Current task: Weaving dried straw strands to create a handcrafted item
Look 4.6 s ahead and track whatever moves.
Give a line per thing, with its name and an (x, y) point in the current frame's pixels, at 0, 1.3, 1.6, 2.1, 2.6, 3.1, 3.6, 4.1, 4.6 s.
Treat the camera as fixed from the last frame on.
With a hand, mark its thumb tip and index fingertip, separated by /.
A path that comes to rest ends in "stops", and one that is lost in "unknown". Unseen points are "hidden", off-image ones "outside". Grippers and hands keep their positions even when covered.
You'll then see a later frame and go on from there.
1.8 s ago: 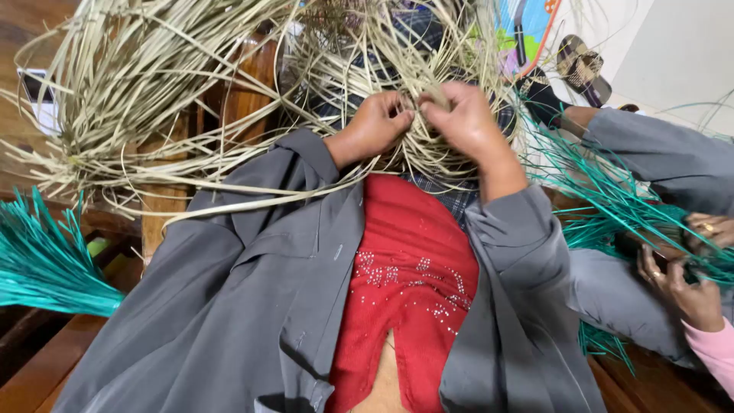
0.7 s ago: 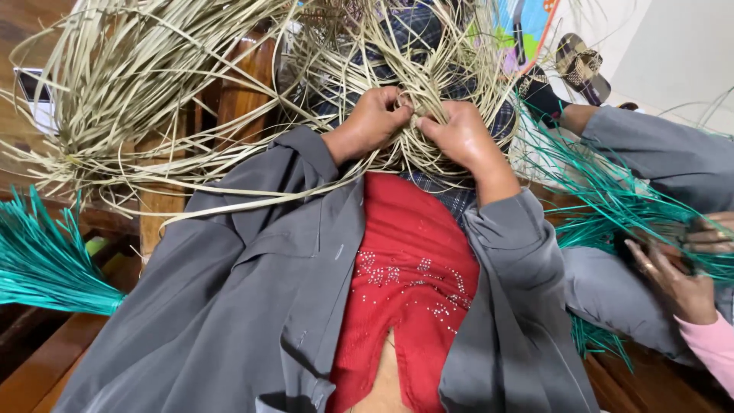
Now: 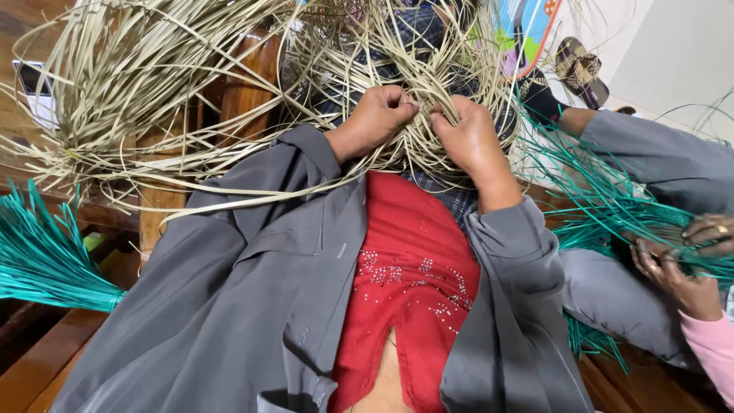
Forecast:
right hand: (431, 120)/(433, 115) (410, 109)/(415, 97) (419, 133)/(421, 127) (426, 130)/(430, 126) (435, 112)/(435, 112) (425, 114)/(428, 104) (409, 109)/(419, 110) (431, 107)/(434, 99) (416, 129)/(419, 123)

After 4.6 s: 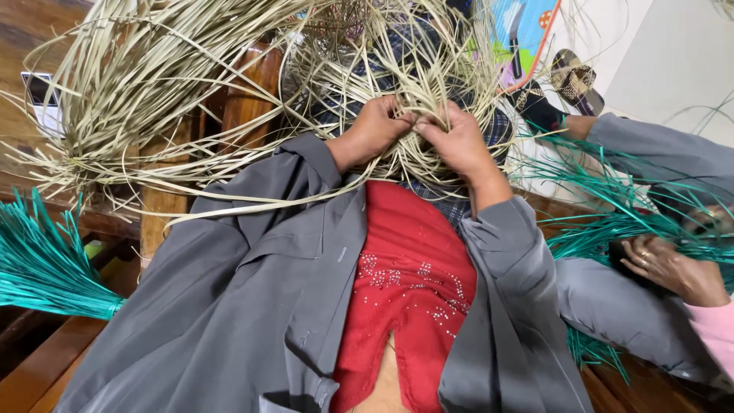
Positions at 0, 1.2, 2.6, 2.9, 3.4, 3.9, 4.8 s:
partly woven straw piece: (415, 120) (423, 120) (428, 117) (422, 116) (412, 112) (398, 113) (415, 116)
single dried straw strand: hidden hidden (270, 211) (262, 240) (428, 143) (390, 104) hidden
left hand: (418, 122)/(413, 122) (417, 122)/(412, 121) (419, 115)/(415, 112) (406, 118)/(407, 120) (387, 116)/(388, 121) (389, 117)/(392, 122) (400, 113)/(399, 117)
right hand: (416, 134)/(419, 129) (438, 129)/(426, 115) (276, 209)/(285, 204) (278, 228)/(250, 203) (423, 145)/(424, 143) (387, 105)/(389, 99) (452, 104)/(454, 111)

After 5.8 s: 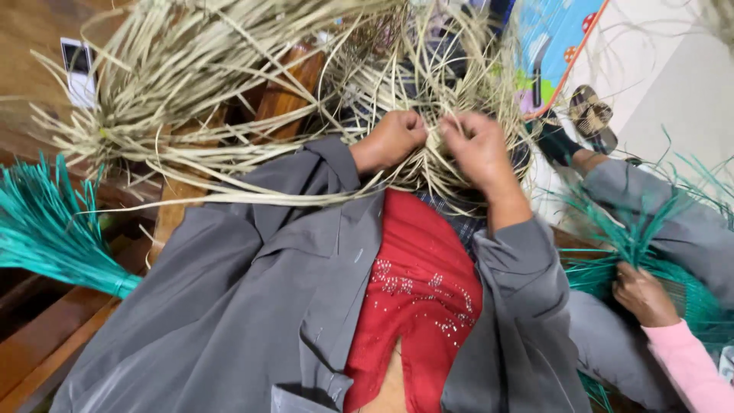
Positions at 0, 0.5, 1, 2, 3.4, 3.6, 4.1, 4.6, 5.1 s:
right hand: (442, 131)/(444, 125) (431, 136)/(429, 126) (452, 131)/(458, 131) (446, 140)/(448, 140) (435, 154)/(447, 158) (443, 146)/(447, 151) (441, 127)/(438, 127) (434, 131)/(436, 123) (464, 133)/(470, 126)

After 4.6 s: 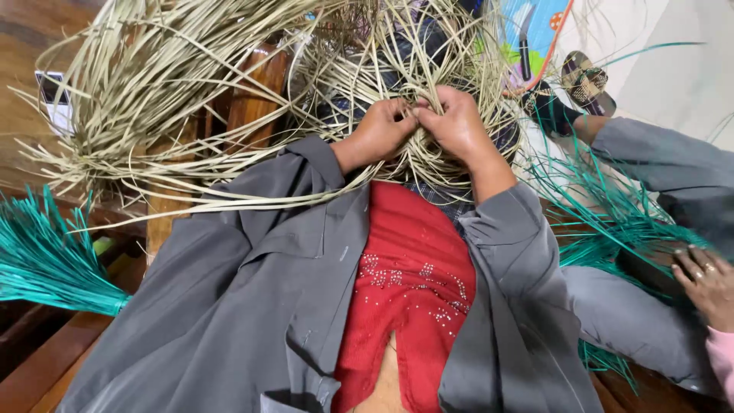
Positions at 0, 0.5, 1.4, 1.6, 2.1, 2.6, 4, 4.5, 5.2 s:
right hand: (416, 115)/(416, 107) (446, 114)/(451, 106) (421, 111)/(421, 115) (433, 106)/(427, 91) (422, 120)/(426, 113) (434, 135)/(438, 134) (420, 118)/(424, 116) (425, 132)/(426, 122) (667, 144)/outside

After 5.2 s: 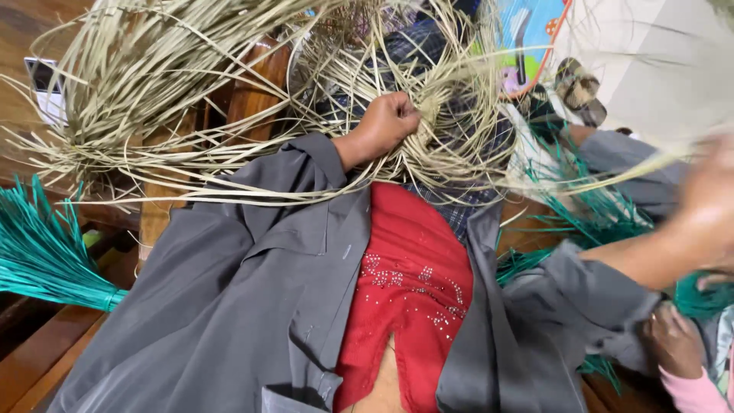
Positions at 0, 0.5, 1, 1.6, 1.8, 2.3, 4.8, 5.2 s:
partly woven straw piece: (427, 115) (423, 114) (421, 121) (416, 105) (417, 103) (415, 107) (508, 89) (508, 89)
single dried straw strand: hidden hidden hidden hidden hidden hidden (483, 2) (475, 44)
left hand: (417, 122)/(410, 124) (410, 121)/(407, 122) outside (255, 242)/(260, 229) (195, 288)/(214, 278) (180, 61)/(168, 67) (340, 111)/(362, 67) (443, 76)/(459, 63)
right hand: (661, 146)/outside (416, 150)/(434, 149) (417, 150)/(425, 151) (421, 127)/(428, 134) (422, 120)/(430, 131) (435, 100)/(441, 99) (486, 82)/(487, 82) (489, 79)/(501, 80)

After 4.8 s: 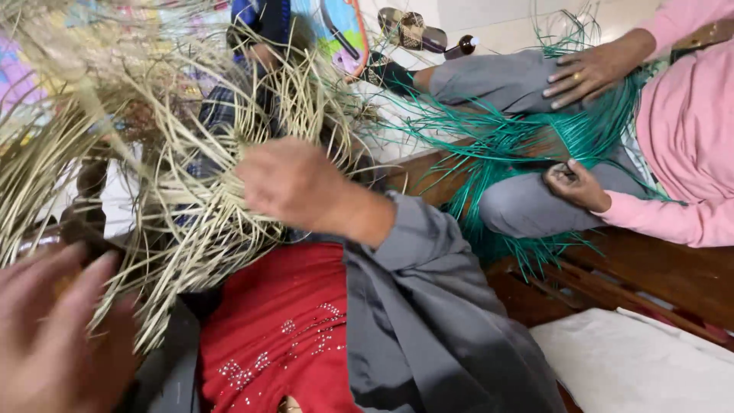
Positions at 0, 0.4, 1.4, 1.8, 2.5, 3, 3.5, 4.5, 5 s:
single dried straw strand: (183, 132) (216, 155) (188, 154) (197, 169) (169, 229) (178, 247) (356, 245) (332, 200) (373, 207)
left hand: (125, 296)/(105, 260) (222, 186)/(222, 171) (113, 192)/(110, 182) (167, 194)/(172, 183) (132, 292)/(150, 284) unknown
right hand: (247, 176)/(247, 177) (246, 173)/(249, 174) (296, 96)/(283, 71) (241, 169)/(236, 166) (259, 132)/(252, 135) (374, 89)/(368, 83) (423, 44)/(419, 41) (278, 88)/(272, 88) (356, 21)/(343, 13)

